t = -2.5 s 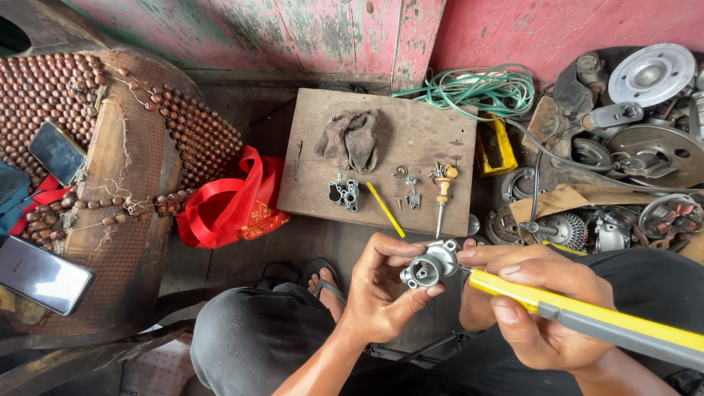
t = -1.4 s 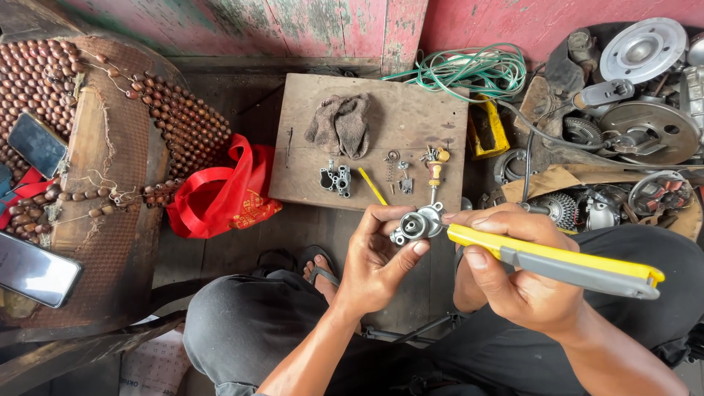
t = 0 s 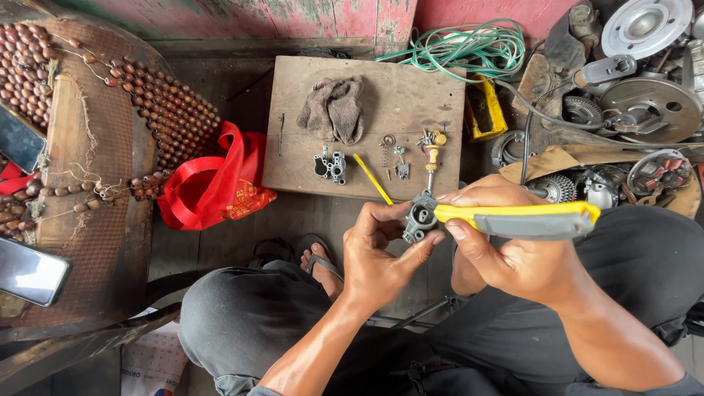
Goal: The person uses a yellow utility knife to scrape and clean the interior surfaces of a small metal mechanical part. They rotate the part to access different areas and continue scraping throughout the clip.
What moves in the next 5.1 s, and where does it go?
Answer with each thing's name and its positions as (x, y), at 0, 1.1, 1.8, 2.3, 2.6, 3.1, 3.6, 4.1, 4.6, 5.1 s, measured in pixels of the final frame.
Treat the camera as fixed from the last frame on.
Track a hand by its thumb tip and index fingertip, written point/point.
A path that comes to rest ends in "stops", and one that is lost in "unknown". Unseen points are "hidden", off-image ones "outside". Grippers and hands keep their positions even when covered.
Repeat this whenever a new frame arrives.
yellow and gray utility knife: (515, 220) (512, 219) (567, 205) (543, 216) (522, 223) (510, 223) (510, 217) (503, 221) (508, 223) (542, 243)
small round metal carburetor part: (421, 217) (421, 218) (417, 216) (419, 216) (420, 217) (418, 216) (419, 216) (414, 214) (413, 208) (413, 203)
left hand: (439, 239)/(409, 213) (441, 247)/(405, 217) (430, 239)/(408, 211) (435, 240)/(410, 213) (441, 245)/(406, 221) (441, 246)/(403, 220) (441, 247)/(403, 219) (438, 244)/(402, 214) (432, 239)/(400, 210) (426, 237)/(389, 191)
right hand: (457, 227)/(456, 200) (451, 225)/(452, 205) (486, 219)/(490, 194) (470, 227)/(476, 199) (455, 229)/(461, 202) (447, 227)/(452, 201) (449, 222)/(453, 202) (445, 225)/(446, 198) (447, 222)/(451, 199) (483, 223)/(484, 197)

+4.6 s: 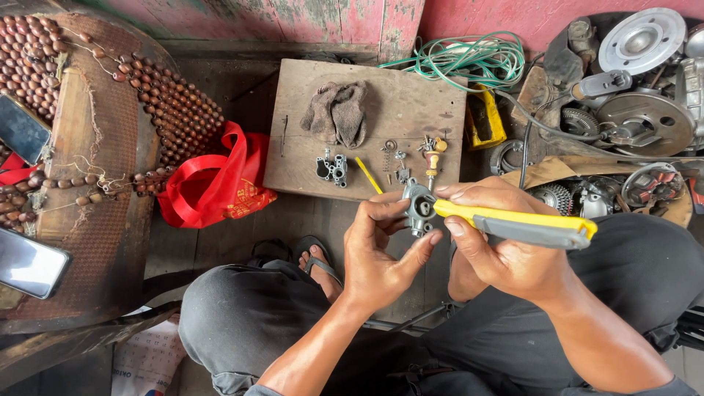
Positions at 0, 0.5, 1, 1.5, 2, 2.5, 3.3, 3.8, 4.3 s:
yellow and gray utility knife: (514, 223) (547, 242) (548, 228) (526, 236) (521, 249) (513, 258) (521, 248) (555, 239) (525, 248)
small round metal carburetor part: (420, 208) (419, 203) (421, 205) (425, 208) (425, 212) (424, 217) stops
left hand: (438, 238)/(407, 209) (432, 237)/(396, 191) (432, 239)/(403, 193) (436, 236)/(412, 199) (431, 237)/(417, 203) (434, 234)/(421, 202) (438, 236)/(431, 206) (435, 234)/(429, 198) (434, 236)/(421, 203)
right hand: (454, 221)/(459, 199) (491, 222)/(492, 196) (488, 215)/(484, 190) (468, 228)/(466, 200) (469, 234)/(465, 202) (463, 237)/(461, 209) (470, 237)/(471, 206) (487, 226)/(493, 201) (472, 241)/(471, 205)

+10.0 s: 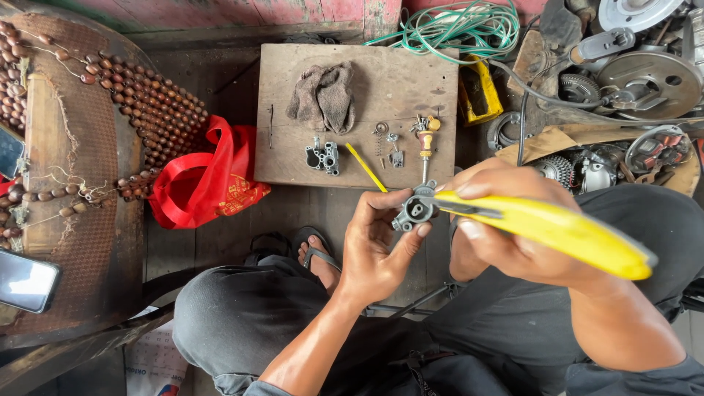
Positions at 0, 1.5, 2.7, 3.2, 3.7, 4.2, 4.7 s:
yellow and gray utility knife: (544, 225) (506, 255) (556, 236) (511, 250) (500, 252) (550, 241) (566, 234)
right hand: (468, 218)/(466, 189) (461, 236)/(451, 203) (484, 225)/(478, 194) (464, 235)/(452, 200) (456, 237)/(441, 202) (472, 232)/(465, 206) (487, 224)/(487, 198)

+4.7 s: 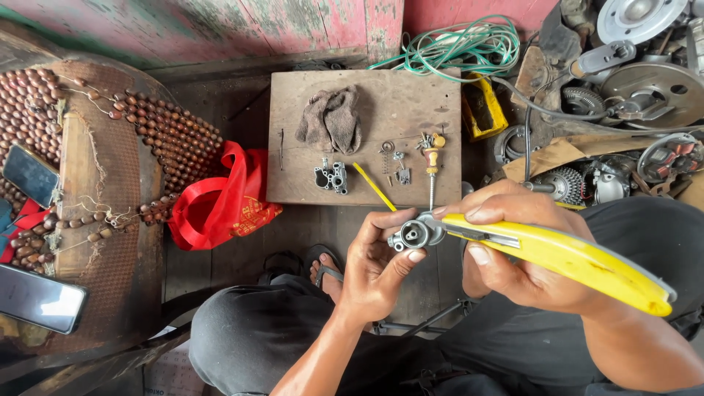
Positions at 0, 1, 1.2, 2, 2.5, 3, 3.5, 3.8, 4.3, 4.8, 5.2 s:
yellow and gray utility knife: (553, 252) (502, 269) (494, 268) (532, 265) (505, 272) (497, 263) (496, 262) (558, 258) (534, 271) (490, 273) (488, 275)
right hand: (480, 243)/(477, 218) (458, 255)/(446, 223) (457, 254)/(439, 221) (463, 250)/(463, 217) (457, 251)/(446, 223) (456, 256)/(436, 221) (456, 252)/(435, 221) (482, 244)/(483, 216) (464, 256)/(463, 226) (451, 257)/(436, 226) (447, 256)/(433, 230)

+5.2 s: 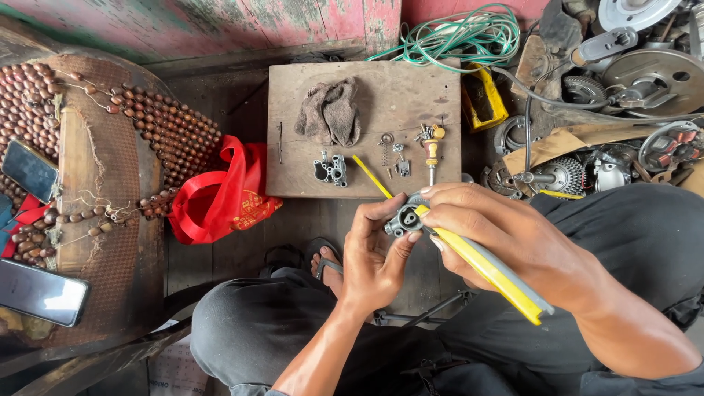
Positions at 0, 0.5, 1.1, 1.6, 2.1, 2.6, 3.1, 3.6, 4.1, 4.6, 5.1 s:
yellow and gray utility knife: (485, 262) (551, 252) (545, 255) (490, 261) (494, 258) (487, 251) (537, 246) (501, 244) (500, 243) stops
right hand: (444, 244)/(430, 217) (476, 239)/(479, 211) (472, 245)/(466, 219) (444, 246)/(435, 212) (447, 248)/(436, 212) (445, 248)/(428, 212) (464, 235)/(467, 206) (442, 237)/(440, 204) (443, 239)/(442, 204) (446, 239)/(436, 205) (449, 238)/(435, 203)

